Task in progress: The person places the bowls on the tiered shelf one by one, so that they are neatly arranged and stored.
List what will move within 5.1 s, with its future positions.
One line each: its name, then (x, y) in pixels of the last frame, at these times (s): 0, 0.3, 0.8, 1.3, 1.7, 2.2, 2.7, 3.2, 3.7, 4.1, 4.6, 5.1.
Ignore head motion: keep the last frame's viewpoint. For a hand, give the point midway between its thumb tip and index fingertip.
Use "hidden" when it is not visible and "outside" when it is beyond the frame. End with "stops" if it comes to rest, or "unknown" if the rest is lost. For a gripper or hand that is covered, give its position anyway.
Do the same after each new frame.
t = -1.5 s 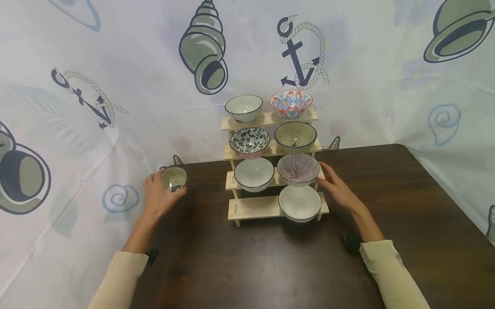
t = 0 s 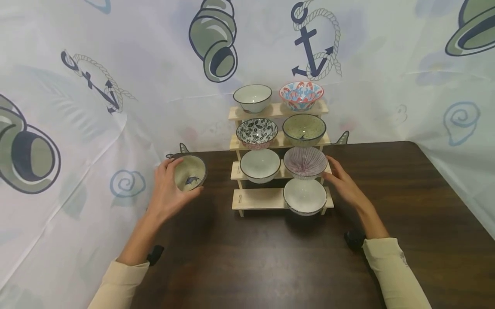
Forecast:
beige bowl with blue fish motif: (189, 173) (192, 175) (202, 180) (211, 186) (222, 193) (236, 201) (249, 207) (258, 208) (263, 204) (263, 201) (265, 199) (264, 195)
left hand: (186, 174) (190, 176) (200, 181) (210, 191) (221, 198) (235, 206) (246, 213) (255, 213) (260, 208) (260, 204) (260, 203) (259, 200)

